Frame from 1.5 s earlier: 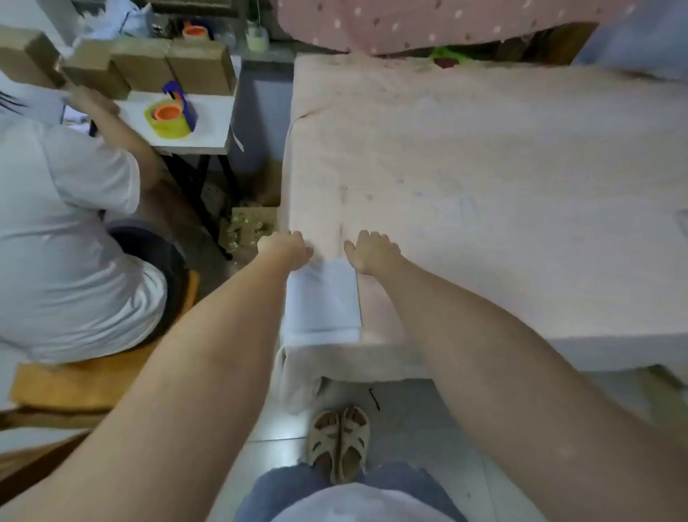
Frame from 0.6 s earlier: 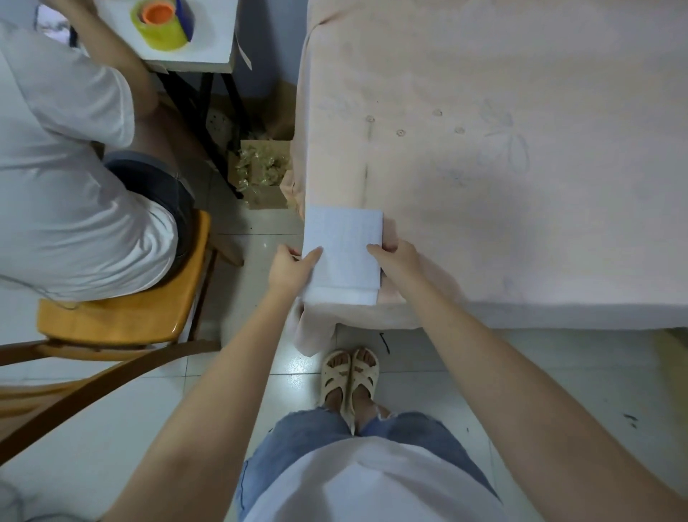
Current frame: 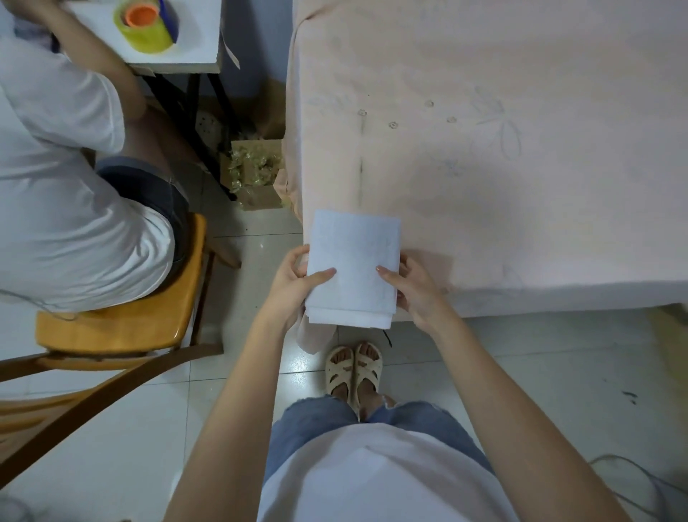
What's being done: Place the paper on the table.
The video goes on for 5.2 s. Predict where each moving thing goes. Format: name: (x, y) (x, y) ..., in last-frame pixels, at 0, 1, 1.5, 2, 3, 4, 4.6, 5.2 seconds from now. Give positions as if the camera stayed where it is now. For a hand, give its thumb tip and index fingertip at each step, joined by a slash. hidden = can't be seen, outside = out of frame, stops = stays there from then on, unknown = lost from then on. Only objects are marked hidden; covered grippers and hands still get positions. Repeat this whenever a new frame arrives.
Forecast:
folded white paper: (353, 269) (529, 326) (670, 376) outside outside outside outside outside
left hand: (334, 271)/(318, 253) (520, 316)/(515, 293) (663, 363)/(654, 338) outside outside outside outside outside/(671, 166)
right hand: (375, 268)/(380, 257) (546, 336)/(549, 330) outside/(687, 381) outside outside outside outside outside

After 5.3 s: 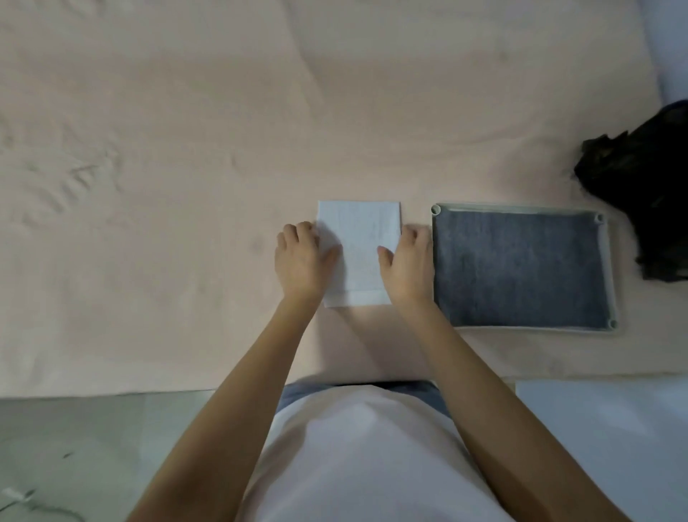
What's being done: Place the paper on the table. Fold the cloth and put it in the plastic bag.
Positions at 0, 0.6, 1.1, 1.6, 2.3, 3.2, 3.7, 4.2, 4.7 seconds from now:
gray cloth: (521, 269) (521, 269) (521, 269) (521, 269) (521, 269) (495, 251) (491, 252) (481, 245) (484, 249)
beige perforated plastic tray: (523, 268) (523, 268) (523, 268) (523, 268) (523, 268) (500, 251) stops
left hand: (331, 247)/(307, 231) (355, 238)/(348, 213) (350, 273)/(338, 243) (354, 273)/(343, 242) (468, 296)/(456, 261) (452, 277)/(436, 244) (548, 244)/(541, 234) (574, 227)/(553, 205) (577, 216)/(551, 201)
right hand: (385, 245)/(405, 232) (369, 234)/(378, 206) (371, 271)/(386, 243) (376, 273)/(389, 242) (562, 290)/(580, 268) (551, 274)/(559, 250) (575, 295)/(586, 291) (561, 291)/(577, 285) (561, 284)/(572, 285)

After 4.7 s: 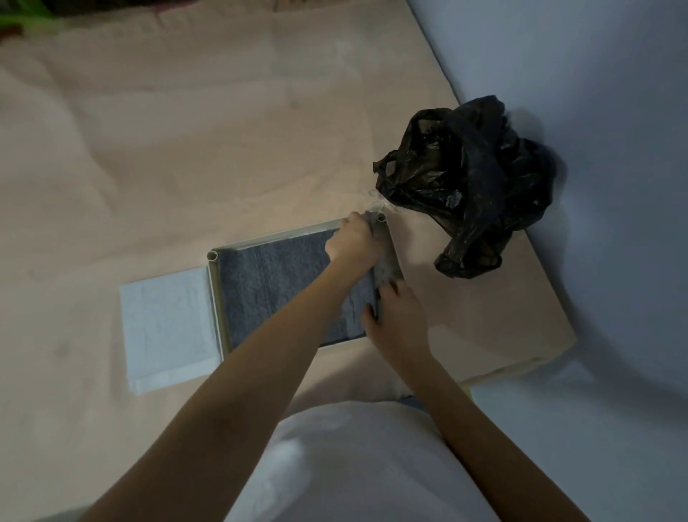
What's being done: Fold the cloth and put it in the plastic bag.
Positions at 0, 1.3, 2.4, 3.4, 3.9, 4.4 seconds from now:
gray cloth: (296, 291) (282, 297) (281, 297) (294, 291) stops
left hand: (378, 234)/(355, 225) (307, 282)/(291, 253) (308, 298)/(283, 256) (316, 324)/(291, 268) (313, 328)/(293, 269) (240, 274)/(223, 258)
right hand: (370, 307)/(380, 305) (315, 291)/(317, 256) (313, 286)/(318, 245) (337, 324)/(335, 264) (338, 328)/(331, 264) (240, 317)/(271, 300)

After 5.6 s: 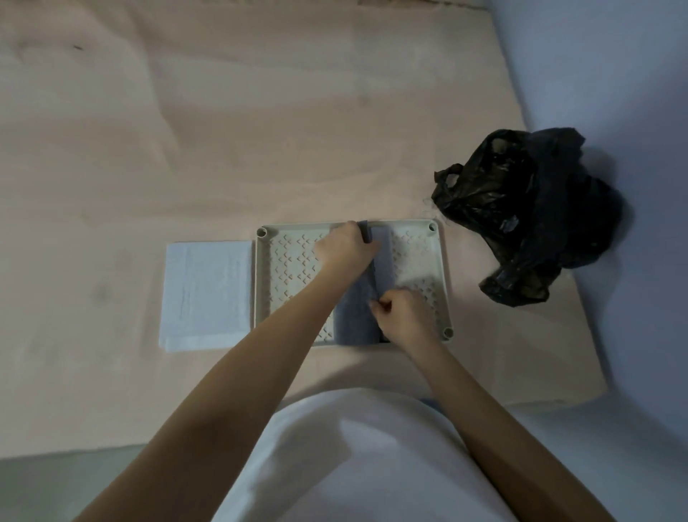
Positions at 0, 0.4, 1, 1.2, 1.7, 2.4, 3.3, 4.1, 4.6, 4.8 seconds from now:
gray cloth: (362, 284) (367, 285) (366, 285) (367, 285) (366, 284) (345, 286) stops
left hand: (373, 237)/(353, 239) (364, 261)/(357, 251) (367, 286)/(354, 252) (367, 284)/(354, 251) (365, 272)/(350, 239) (340, 274)/(326, 239) (342, 328)/(332, 268) (322, 277)/(307, 258) (320, 271)/(307, 261) (320, 265)/(312, 263)
right hand: (370, 297)/(387, 320) (376, 300)/(386, 308) (369, 273)/(369, 242) (369, 273)/(369, 242) (367, 276)/(372, 243) (342, 302)/(349, 259) (352, 332)/(354, 265) (373, 267)/(378, 263) (366, 268)/(365, 271) (370, 250)/(371, 259)

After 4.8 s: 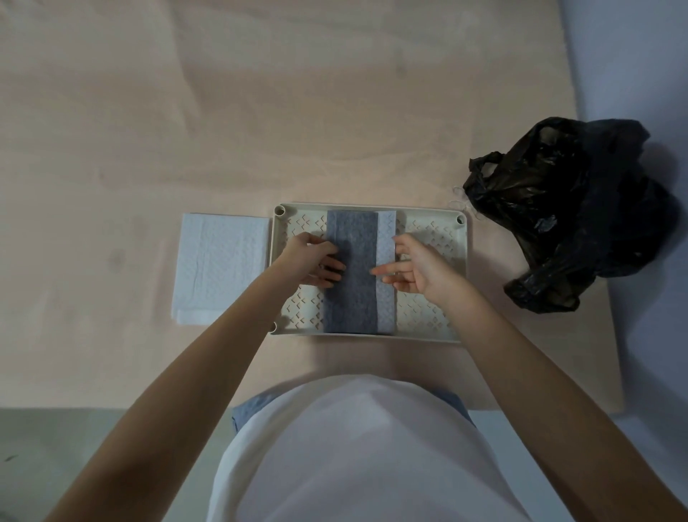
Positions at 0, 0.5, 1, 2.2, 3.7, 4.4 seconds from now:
gray cloth: (360, 271) (364, 261) (368, 267) (362, 252) stops
left hand: (338, 250)/(329, 247) (316, 210)/(335, 227) (358, 250)/(343, 247) (345, 247)/(337, 222) (352, 253)/(345, 223) (353, 254)/(346, 224)
right hand: (392, 239)/(391, 248) (407, 219)/(386, 244) (388, 234)/(383, 239) (368, 257)/(384, 225) (368, 264)/(375, 225) (360, 294)/(364, 253)

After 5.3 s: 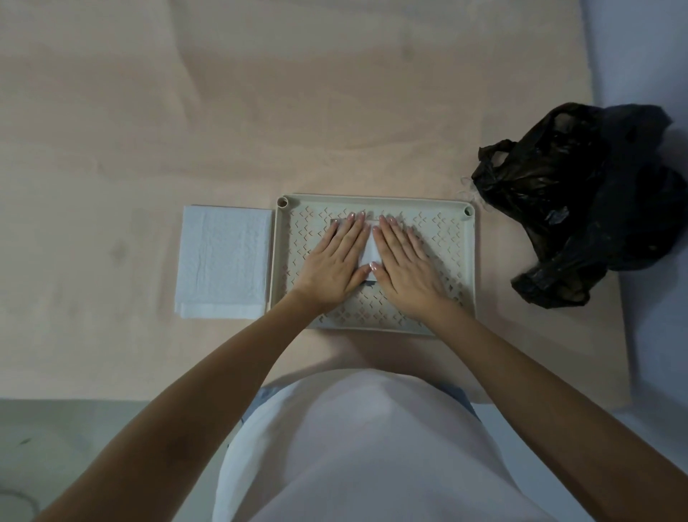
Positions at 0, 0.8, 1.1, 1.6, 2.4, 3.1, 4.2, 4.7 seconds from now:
gray cloth: (369, 252) (366, 249) (365, 257) (389, 266) (499, 268) (504, 218) (588, 229) (604, 218)
black plastic bag: (583, 194) (583, 194) (583, 194) (583, 194) (583, 194) (583, 194) (604, 183) (610, 175)
left hand: (369, 263)/(362, 226) (341, 243)/(323, 225) (356, 260)/(325, 249) (378, 267)/(363, 253) (504, 273)/(484, 231) (506, 209)/(491, 202) (583, 210)/(583, 182) (592, 198)/(573, 184)
right hand: (374, 261)/(381, 226) (392, 242)/(404, 236) (375, 253)/(394, 248) (407, 262)/(408, 251) (507, 271)/(511, 256) (529, 225)/(542, 219) (606, 243)/(638, 225) (655, 232)/outside

